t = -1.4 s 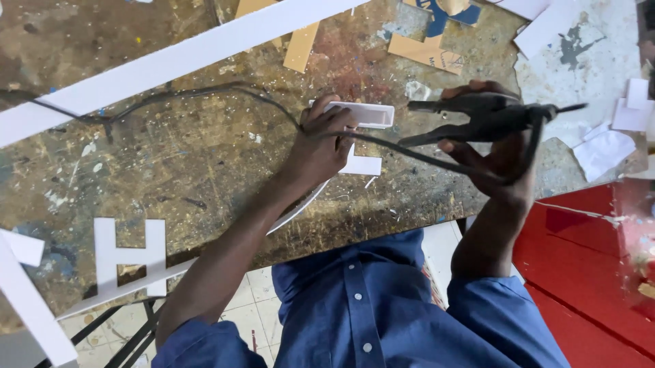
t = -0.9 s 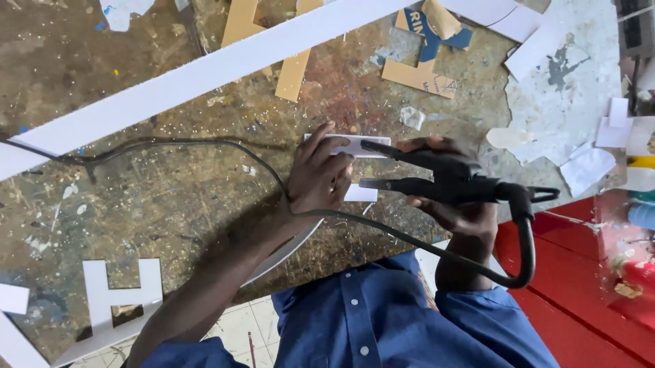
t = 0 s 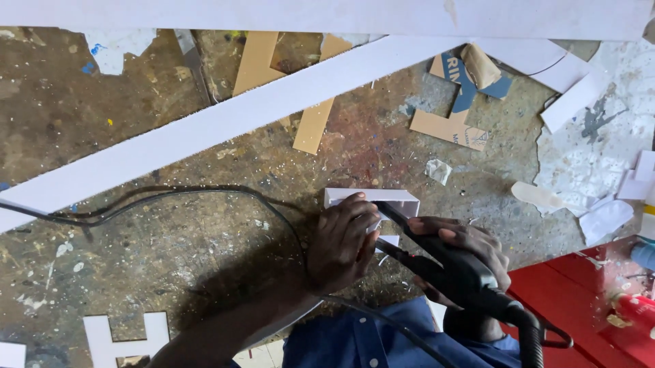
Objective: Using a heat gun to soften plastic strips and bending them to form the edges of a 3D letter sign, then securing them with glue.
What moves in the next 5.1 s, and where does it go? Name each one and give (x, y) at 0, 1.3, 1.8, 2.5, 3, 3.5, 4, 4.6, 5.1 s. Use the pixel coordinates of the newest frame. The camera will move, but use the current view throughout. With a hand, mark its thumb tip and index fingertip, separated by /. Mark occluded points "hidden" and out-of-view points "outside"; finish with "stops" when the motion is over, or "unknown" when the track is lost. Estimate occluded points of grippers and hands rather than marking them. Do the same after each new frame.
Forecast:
black corded heating tongs: (450, 268) (425, 249) (411, 226) (418, 230) (420, 232) (424, 232) (419, 230) (459, 101) (467, 121)
white 3D letter H with raised edges: (368, 213) (368, 230) (372, 235) (371, 231) (369, 237) (368, 233) (368, 234) (372, 229) (375, 227)
long flexible white plastic edging strip: (281, 329) (283, 351) (276, 353) (300, 354) (297, 364) (271, 363) (298, 365) (311, 348) (303, 356)
right hand: (418, 278)/(444, 235) (401, 286)/(421, 224) (403, 277)/(410, 228) (400, 303)/(403, 262) (392, 302)/(403, 270) (404, 297)/(410, 240) (391, 294)/(397, 261) (463, 151)/(495, 124) (386, 212)/(391, 207)

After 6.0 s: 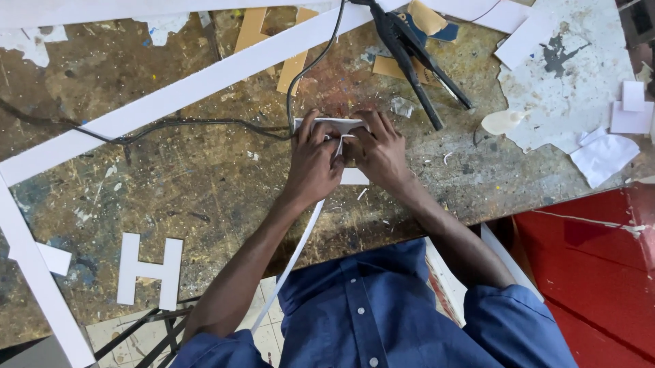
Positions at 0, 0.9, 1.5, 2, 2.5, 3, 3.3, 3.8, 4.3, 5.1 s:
white 3D letter H with raised edges: (336, 150) (332, 150) (332, 150) (323, 150) stops
long flexible white plastic edging strip: (280, 281) (264, 270) (263, 275) (234, 268) (203, 260) (200, 262) (191, 261) (188, 266) (202, 255) (208, 249)
left hand: (338, 161)/(338, 151) (332, 150)/(332, 150) (335, 151)/(336, 152) (329, 155)/(332, 152) (316, 172)/(322, 163) (319, 180)/(328, 165) (311, 182)/(328, 161) (311, 184)/(332, 163) (325, 185)/(337, 161) (317, 182)/(331, 159)
right hand: (349, 136)/(353, 134) (347, 138)/(353, 136) (346, 139)/(351, 137) (350, 154)/(348, 147) (345, 158)/(345, 155) (342, 160)/(342, 157) (341, 163)/(341, 158) (340, 160)/(339, 155) (336, 157)/(333, 155) (341, 162)/(338, 157)

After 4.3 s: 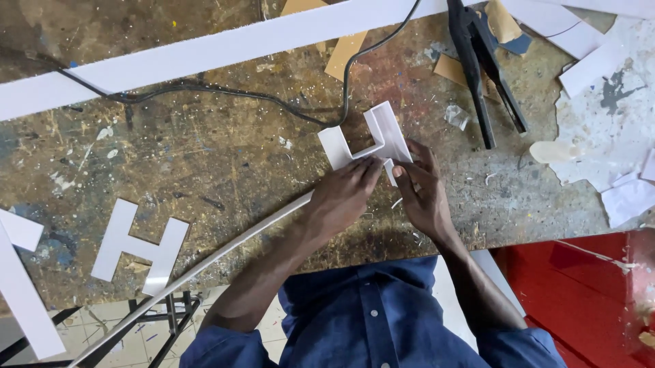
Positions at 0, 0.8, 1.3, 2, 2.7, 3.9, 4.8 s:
left hand: (360, 187)/(378, 164) (354, 185)/(375, 163) (345, 189)/(370, 165) (352, 191)/(373, 169) (351, 190)/(370, 170) (358, 177)/(368, 175) (360, 174)/(367, 170)
right hand: (393, 166)/(385, 162) (393, 171)/(387, 163) (393, 167)/(380, 158) (388, 157)/(388, 159) (390, 160)/(389, 156) (393, 158)/(397, 162) (526, 170)/(519, 144)

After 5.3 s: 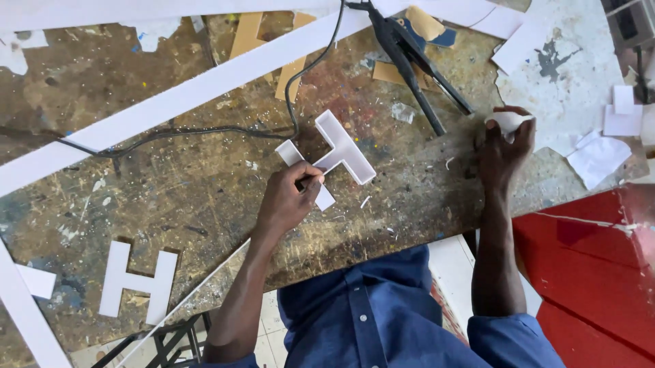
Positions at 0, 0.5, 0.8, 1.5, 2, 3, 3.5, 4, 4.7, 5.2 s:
long flexible white plastic edging strip: (205, 280) (212, 256) (215, 239) (208, 231) (209, 233) (220, 220) (203, 261) (199, 279) (194, 277) (196, 272)
small translucent glue bottle: (507, 123) (383, 131) (351, 124) (340, 146) (337, 151) (371, 145) (453, 156) (495, 142) stops
left hand: (321, 180)/(321, 180) (320, 180)/(319, 182) (322, 180)/(318, 183) (321, 176)/(311, 175) (321, 177)/(313, 170) (321, 174)/(309, 182) (317, 178)/(307, 186) (319, 182)/(317, 178) stops
right hand: (492, 120)/(506, 113) (375, 143)/(379, 116) (338, 133)/(332, 113) (327, 157)/(328, 140) (323, 161)/(323, 142) (359, 148)/(369, 131) (440, 159)/(462, 143) (487, 148)/(528, 133) (343, 158)/(330, 162) (342, 161)/(332, 165)

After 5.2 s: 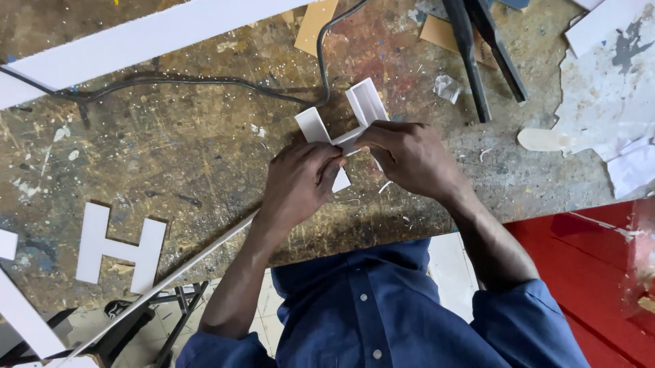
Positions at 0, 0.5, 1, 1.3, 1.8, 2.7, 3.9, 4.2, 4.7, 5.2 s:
black corded heating tongs: (477, 39) (477, 39) (477, 39) (477, 39) (477, 39) (477, 39) (477, 39) (477, 39) (465, 22) (470, 36)
white 3D letter H with raised edges: (347, 139) (349, 139) (346, 137) (345, 137) (346, 137) (345, 138) (351, 138) (366, 134) (371, 129) (373, 132)
long flexible white plastic edging strip: (194, 260) (195, 259) (195, 249) (196, 250) (199, 245) (194, 252) (204, 248) (207, 237) (189, 242) (186, 236)
flat white letter H cutout: (121, 250) (121, 250) (121, 250) (121, 250) (121, 250) (121, 250) (121, 250) (108, 264) (118, 288) (118, 289)
left hand: (339, 162)/(340, 159) (325, 168)/(332, 158) (328, 163)/(331, 156) (324, 165)/(332, 157) (327, 164)/(331, 158) (327, 166)/(337, 164) (328, 161)/(337, 161) (332, 153)/(343, 152) (339, 151)/(354, 145) (340, 157)/(356, 151)
right hand: (372, 145)/(360, 148) (372, 142)/(359, 147) (374, 142)/(358, 146) (373, 143)/(357, 146) (374, 144)/(357, 148) (370, 144)/(357, 149) (373, 139)/(371, 141) (405, 126)/(400, 120) (439, 42)/outside (443, 55)/(477, 1)

